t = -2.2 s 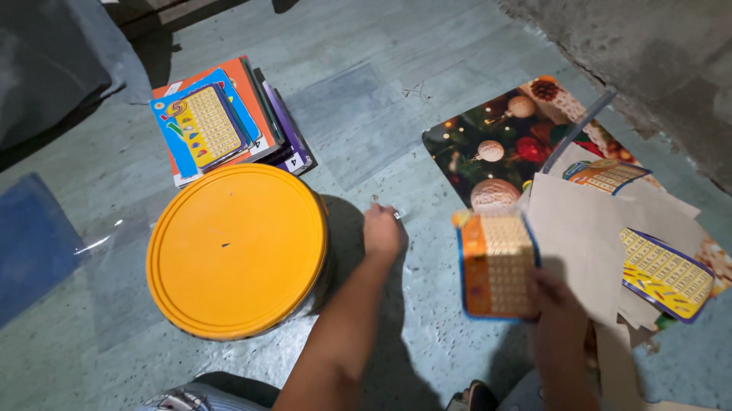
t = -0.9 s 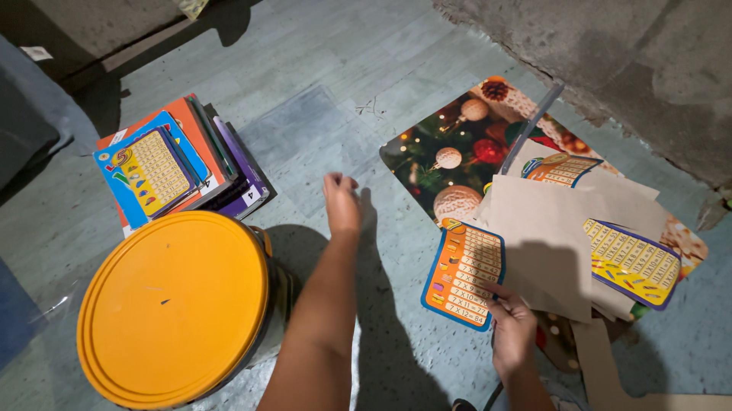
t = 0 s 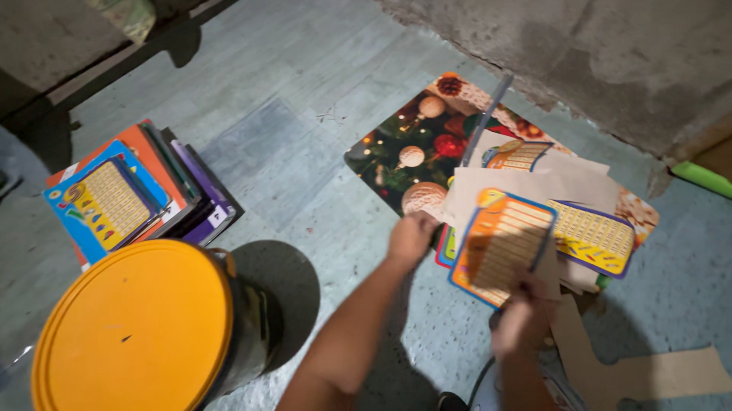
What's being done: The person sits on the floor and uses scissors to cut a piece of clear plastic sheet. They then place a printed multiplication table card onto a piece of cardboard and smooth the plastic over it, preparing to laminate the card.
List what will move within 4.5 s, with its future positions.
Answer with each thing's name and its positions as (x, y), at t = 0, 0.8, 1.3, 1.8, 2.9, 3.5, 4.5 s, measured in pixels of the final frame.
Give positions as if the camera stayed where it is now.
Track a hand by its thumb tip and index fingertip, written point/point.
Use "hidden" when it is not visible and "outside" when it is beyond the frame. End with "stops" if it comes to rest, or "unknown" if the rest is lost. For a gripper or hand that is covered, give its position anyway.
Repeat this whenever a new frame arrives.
orange 7 times table card: (503, 248) (564, 270) (480, 269) (453, 326) (413, 322) (417, 346) (368, 371)
beige cardboard sheet with a cut-out notch: (499, 186) (494, 229) (402, 218) (357, 337) (309, 364) (341, 373) (399, 398)
left hand: (433, 223)/(431, 223) (442, 233)/(436, 229) (358, 281)/(355, 278) (351, 351)/(352, 341) outside/(358, 374) (365, 387)/(348, 355) (335, 405)/(333, 373)
right hand: (511, 283)/(516, 269) (572, 298)/(583, 290) (511, 283)/(507, 281) (477, 342)/(500, 319) (426, 331)/(420, 325) (438, 357)/(430, 353) (438, 373)/(442, 329)

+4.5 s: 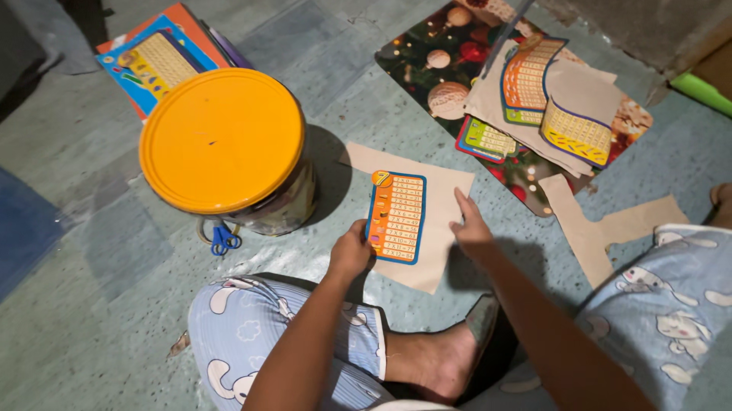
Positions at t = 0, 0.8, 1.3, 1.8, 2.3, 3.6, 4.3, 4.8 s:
orange 7 times table card: (397, 217) (421, 241) stops
beige cardboard sheet with a cut-out notch: (430, 215) (403, 207) (403, 207) (403, 207) (403, 207) (403, 207) (403, 207) (394, 209)
left hand: (369, 240)/(367, 219) (394, 261)/(389, 223) (399, 273)/(391, 227) (399, 274)/(390, 230) (402, 274)/(391, 230) stops
right hand: (452, 223)/(459, 188) (442, 278)/(448, 255) (442, 279)/(445, 255) (436, 283)/(436, 261) (438, 280)/(438, 261) (435, 279)/(438, 261) (433, 275)/(442, 255) (434, 256)/(441, 246)

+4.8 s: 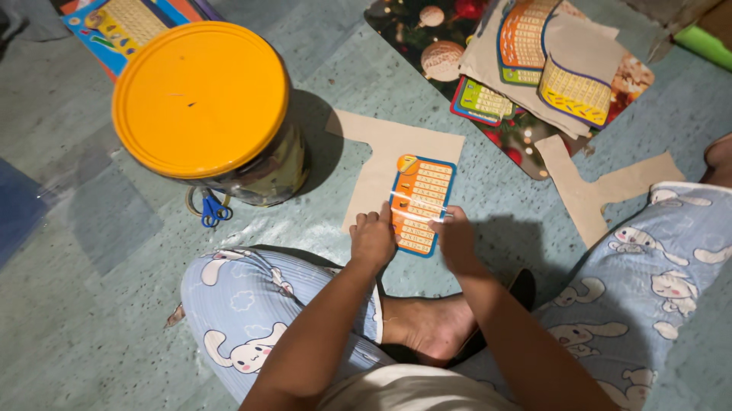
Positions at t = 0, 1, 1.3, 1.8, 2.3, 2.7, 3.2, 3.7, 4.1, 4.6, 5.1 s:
orange 7 times table card: (420, 205) (498, 211) (511, 214) (490, 251) (485, 273) (492, 271) (456, 237) (412, 211) (410, 208) (410, 211) (454, 230)
beige cardboard sheet with a cut-out notch: (389, 174) (468, 259) (497, 290) (521, 355) (531, 382) (553, 368) (545, 320) (503, 253) (498, 246) (495, 244) (513, 314)
left hand: (399, 236)/(385, 201) (468, 186)/(493, 158) (459, 185)/(482, 165) (414, 232)/(428, 216) (479, 232)/(493, 201) (477, 238)/(499, 202) (419, 199)/(426, 161) (367, 165)/(357, 137) (367, 167)/(356, 141) (367, 171)/(356, 147) (413, 198)/(409, 167)
right hand: (431, 223)/(438, 212) (518, 196)/(498, 168) (552, 189)/(541, 157) (535, 207)/(521, 191) (515, 231)/(500, 212) (519, 220)/(502, 217) (531, 229)/(514, 216) (571, 202)/(566, 174) (559, 185)/(569, 139) (528, 188)/(540, 138) (512, 191)/(518, 157)

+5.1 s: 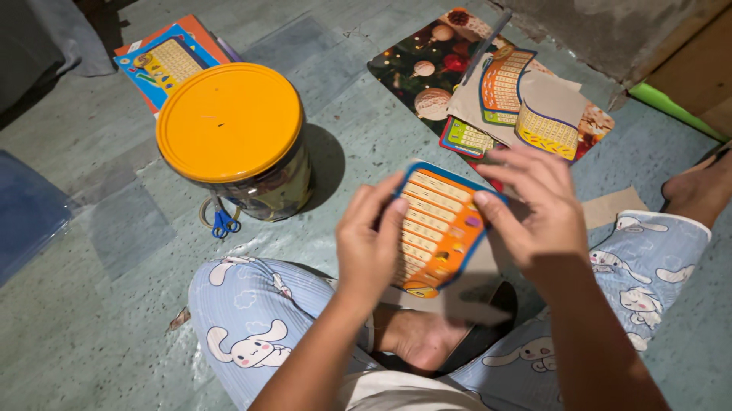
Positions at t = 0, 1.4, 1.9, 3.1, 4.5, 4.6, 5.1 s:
orange 7 times table card: (435, 228) (464, 257) (454, 244) (457, 252) (455, 262) stops
beige cardboard sheet with a cut-out notch: (471, 274) (476, 302) (501, 279) (514, 281) (515, 294) stops
left hand: (402, 201)/(400, 177) (440, 234)/(445, 203) (415, 207)/(415, 179) (434, 209)/(437, 205) (437, 209)/(437, 201) (437, 209)/(436, 203) (433, 211)/(433, 207)
right hand: (481, 198)/(484, 171) (475, 212)/(473, 205) (493, 229)/(490, 193) (518, 237)/(521, 202) (502, 242)/(503, 205) (502, 243)/(500, 207) (499, 249)/(497, 209)

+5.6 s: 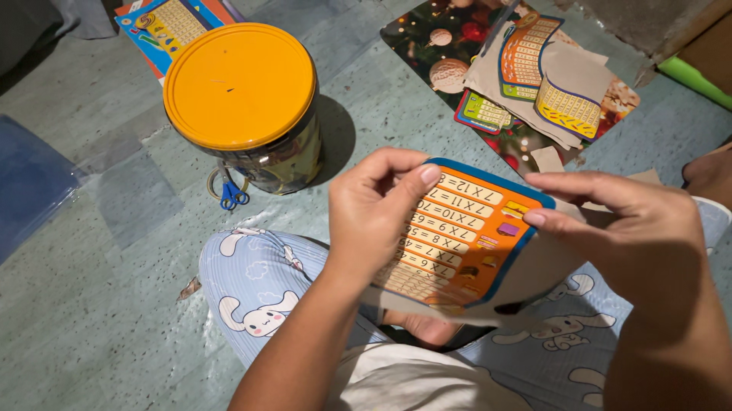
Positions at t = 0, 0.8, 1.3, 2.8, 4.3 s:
orange 7 times table card: (455, 235) (463, 240) (474, 248) (474, 255) (478, 232)
beige cardboard sheet with a cut-out notch: (526, 263) (538, 269) (547, 282) (551, 278) (548, 273)
left hand: (433, 170)/(433, 168) (440, 177)/(439, 173) (469, 190)/(482, 163) (481, 198)/(489, 171) (462, 182)/(467, 159)
right hand: (537, 215)/(541, 178) (526, 212)/(522, 180) (534, 211)/(530, 178) (530, 213)/(523, 182) (559, 189)/(564, 159)

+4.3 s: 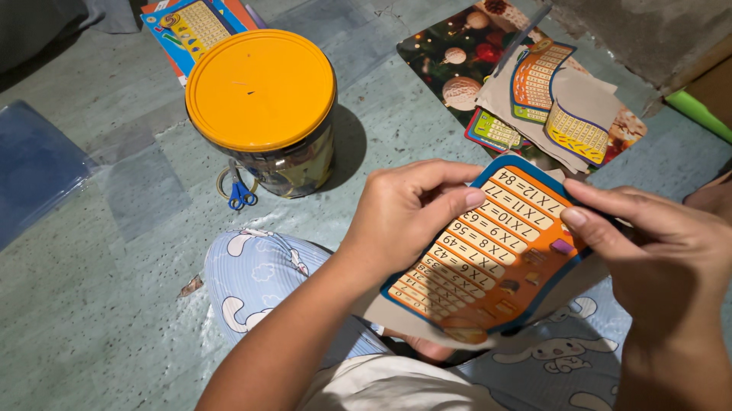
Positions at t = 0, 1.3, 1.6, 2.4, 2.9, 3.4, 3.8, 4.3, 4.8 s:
orange 7 times table card: (492, 248) (500, 230) (505, 229) (501, 232) (506, 233) (512, 250) (513, 254) (517, 257) (508, 256)
beige cardboard sheet with a cut-out notch: (560, 292) (545, 292) (550, 288) (545, 293) (553, 285) (560, 293) (563, 299) (566, 302) (558, 298)
left hand: (479, 198)/(485, 176) (447, 226)/(454, 203) (448, 229)/(455, 205) (442, 225)/(451, 206) (442, 228)/(452, 209) (451, 246)/(460, 226) stops
right hand: (574, 211)/(580, 182) (590, 197)/(600, 170) (596, 194)/(605, 167) (591, 199)/(600, 167) (597, 202)/(605, 173) (573, 193)/(583, 169) (569, 191)/(574, 164) (570, 197)/(564, 169) (543, 206)/(534, 204)

